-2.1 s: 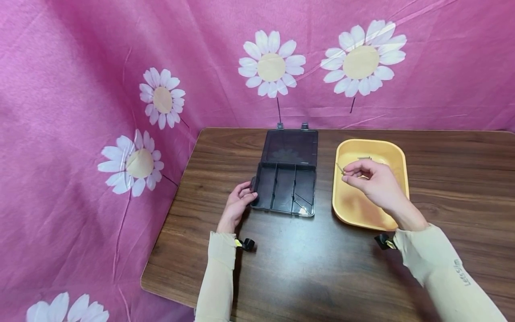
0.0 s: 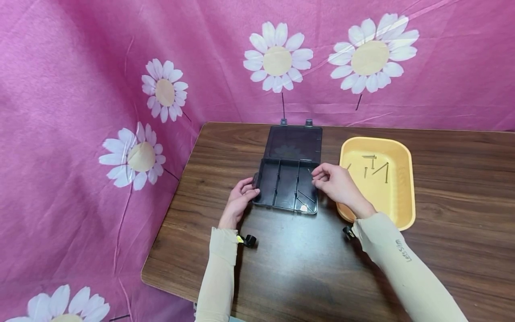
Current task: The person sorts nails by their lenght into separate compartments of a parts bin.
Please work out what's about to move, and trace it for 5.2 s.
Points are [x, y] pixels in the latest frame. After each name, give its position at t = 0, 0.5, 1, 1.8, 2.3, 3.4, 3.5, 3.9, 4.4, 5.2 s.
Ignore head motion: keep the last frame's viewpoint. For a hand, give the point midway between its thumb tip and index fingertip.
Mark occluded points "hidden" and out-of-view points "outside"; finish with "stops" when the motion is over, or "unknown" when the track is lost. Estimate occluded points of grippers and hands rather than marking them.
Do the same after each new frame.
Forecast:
long metal nail: [311, 174] [309, 175] [309, 178] [308, 179] [306, 190] stops
right hand: [320, 179] [318, 181] [318, 182] [318, 182] [319, 182] [355, 178] [361, 179] [380, 181] [386, 182] [392, 181]

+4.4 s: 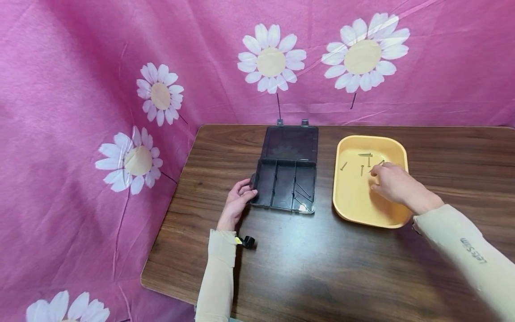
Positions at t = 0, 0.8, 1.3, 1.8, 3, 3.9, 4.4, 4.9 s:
long metal nail: hidden hidden [371, 176] hidden [360, 202] stops

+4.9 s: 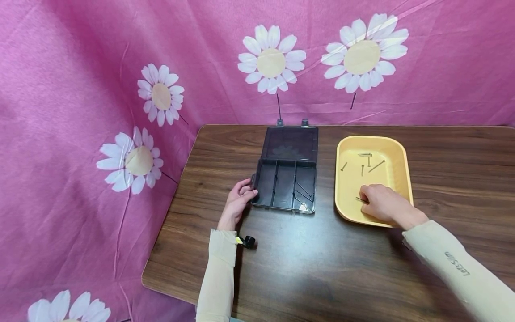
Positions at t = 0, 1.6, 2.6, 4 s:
long metal nail: [360, 199] [363, 190] [362, 186] [350, 175]
right hand: [376, 205] [374, 196] [372, 192] [358, 181]

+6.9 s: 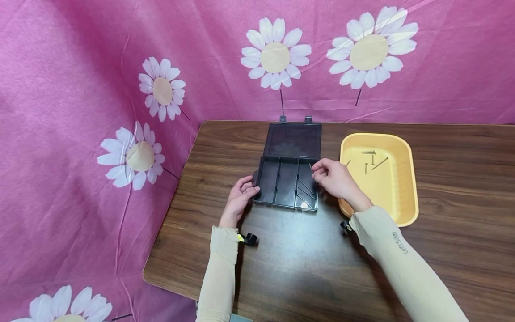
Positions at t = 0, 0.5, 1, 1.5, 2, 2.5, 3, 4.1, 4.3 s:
long metal nail: [311, 168] [311, 171] [310, 175] [302, 181] stops
right hand: [320, 173] [319, 173] [320, 174] [321, 172] [326, 168] [342, 168] [372, 169] [393, 170] [394, 168]

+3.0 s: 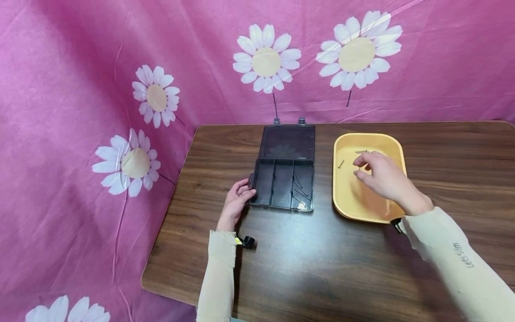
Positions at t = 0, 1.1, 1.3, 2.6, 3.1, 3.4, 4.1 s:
long metal nail: hidden [368, 166] [368, 166] [369, 170] [370, 175] [365, 178] [359, 189]
right hand: [363, 168] [383, 168] [385, 166] [383, 165] [381, 168] [381, 175] [376, 195]

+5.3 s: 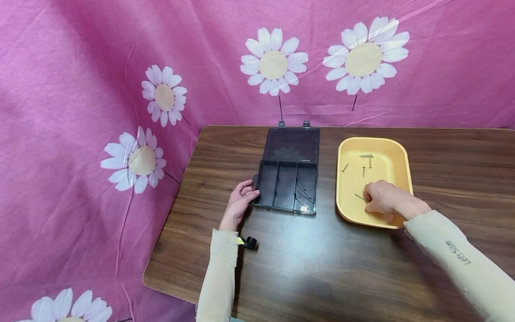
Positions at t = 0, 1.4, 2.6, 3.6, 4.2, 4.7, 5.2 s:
long metal nail: [360, 198] [366, 176] [365, 163] [337, 163] [325, 164] [318, 165] [313, 165]
right hand: [381, 208] [375, 187] [372, 169] [342, 168] [329, 166] [324, 168] [321, 170]

